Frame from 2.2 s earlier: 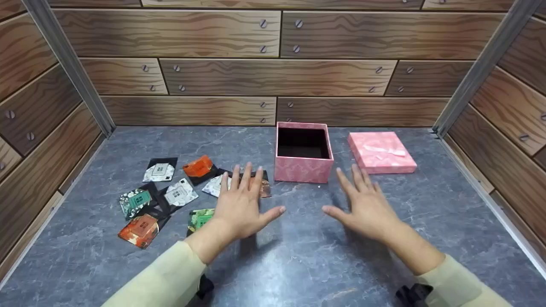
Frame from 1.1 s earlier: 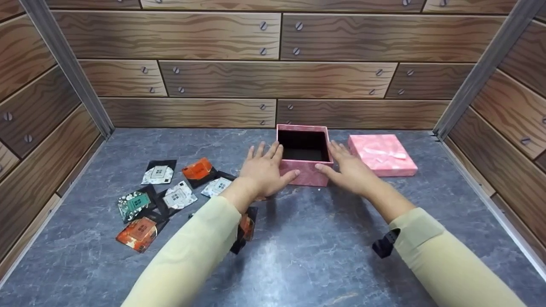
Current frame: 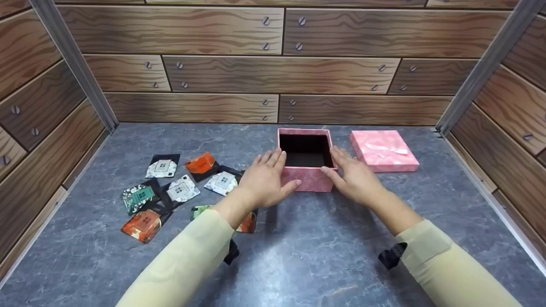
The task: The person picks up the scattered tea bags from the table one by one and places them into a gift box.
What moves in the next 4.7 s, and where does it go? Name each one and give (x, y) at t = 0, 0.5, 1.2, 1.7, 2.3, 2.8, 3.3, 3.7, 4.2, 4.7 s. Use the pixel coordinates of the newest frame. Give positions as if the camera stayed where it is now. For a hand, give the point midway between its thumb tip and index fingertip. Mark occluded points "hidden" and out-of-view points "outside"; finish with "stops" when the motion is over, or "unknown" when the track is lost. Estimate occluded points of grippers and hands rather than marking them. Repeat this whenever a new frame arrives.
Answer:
open pink gift box: (305, 160) (306, 168) (305, 177) (307, 186) (309, 197) (311, 203) (312, 208) stops
left hand: (299, 170) (299, 179) (299, 192) (299, 203) (300, 216) (302, 225) unknown
right hand: (333, 163) (333, 170) (335, 181) (336, 192) (341, 204) (344, 210) (345, 212) (340, 194) (339, 189) (340, 195)

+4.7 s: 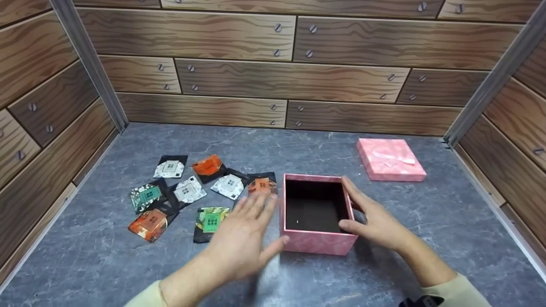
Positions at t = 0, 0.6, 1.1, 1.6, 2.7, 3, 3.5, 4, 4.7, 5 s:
teal floral tea bag: (149, 195) (149, 195) (149, 195) (149, 195) (145, 196) (142, 197) (136, 195) (137, 181) (197, 161) (236, 161)
left hand: (290, 217) (189, 166) (149, 179) (156, 185) (158, 191) (154, 191) (147, 188) (145, 173) (200, 155) (238, 159)

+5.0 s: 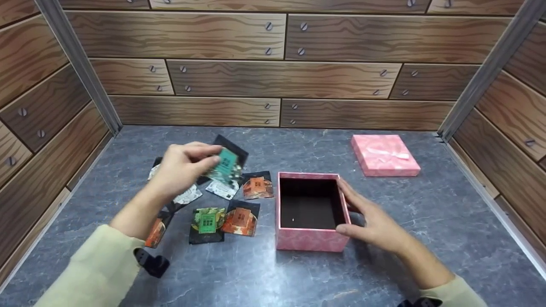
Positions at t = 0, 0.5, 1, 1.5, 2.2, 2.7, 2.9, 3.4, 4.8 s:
teal floral tea bag: (226, 160) (269, 163) (300, 182) (314, 192) (321, 206) (321, 209) (322, 211) (321, 211) (317, 212)
left hand: (231, 159) (276, 160) (305, 179) (319, 190) (328, 200) (328, 206) (325, 210) (324, 209) (177, 174)

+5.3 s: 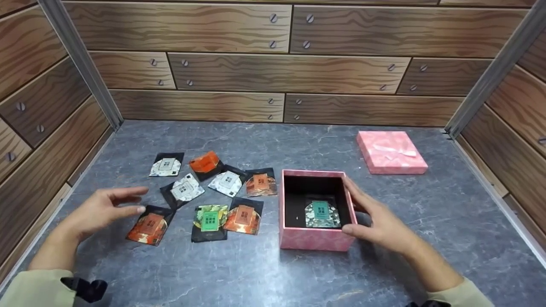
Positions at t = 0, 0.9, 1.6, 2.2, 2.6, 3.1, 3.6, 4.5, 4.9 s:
orange and black tea bag: (151, 225) (153, 225) (151, 223) (147, 221) (145, 216) (144, 199) (171, 177) (256, 157) (283, 169)
left hand: (159, 201) (166, 219) (166, 218) (165, 215) (161, 209) (158, 195) (182, 175) (260, 159) (287, 169)

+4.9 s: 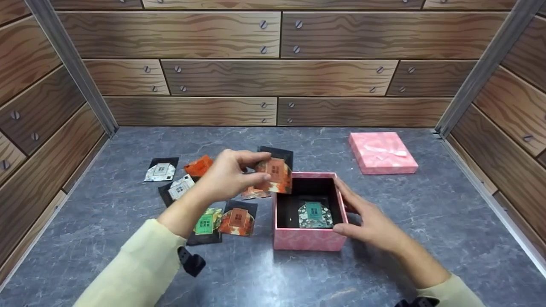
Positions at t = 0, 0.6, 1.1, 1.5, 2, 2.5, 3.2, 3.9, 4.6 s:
orange and black tea bag: (274, 171) (302, 190) (313, 204) (315, 206) (317, 209) stops
left hand: (279, 171) (308, 188) (321, 201) (324, 205) (320, 212) (317, 211) (309, 176) (211, 152) (178, 170)

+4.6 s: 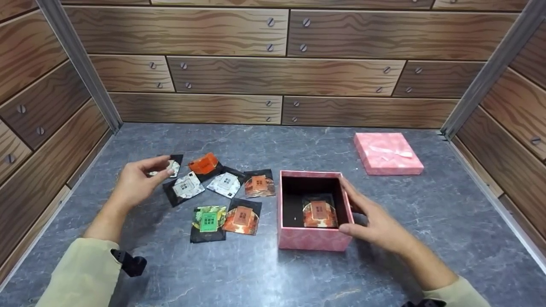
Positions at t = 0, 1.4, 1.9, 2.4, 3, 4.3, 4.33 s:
white and black tea bag: (185, 188) (188, 187) (187, 190) (184, 193) (183, 193) (185, 171) (186, 170)
left hand: (183, 167) (193, 183) (194, 186) (192, 189) (194, 191) (191, 171) (193, 170)

